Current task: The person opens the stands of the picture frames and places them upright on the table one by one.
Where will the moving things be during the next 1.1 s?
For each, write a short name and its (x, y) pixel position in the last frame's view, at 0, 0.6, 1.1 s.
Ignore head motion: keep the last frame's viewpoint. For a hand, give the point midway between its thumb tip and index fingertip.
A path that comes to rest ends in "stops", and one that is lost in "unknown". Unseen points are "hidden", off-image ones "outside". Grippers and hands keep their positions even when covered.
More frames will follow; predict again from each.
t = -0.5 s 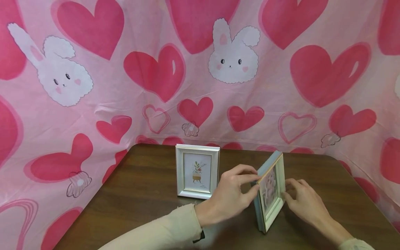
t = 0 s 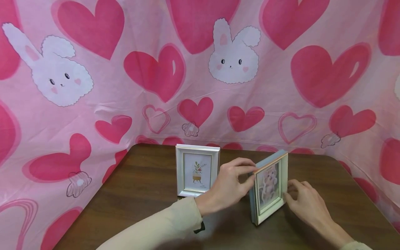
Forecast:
left hand: (259, 175) (256, 166) (254, 162)

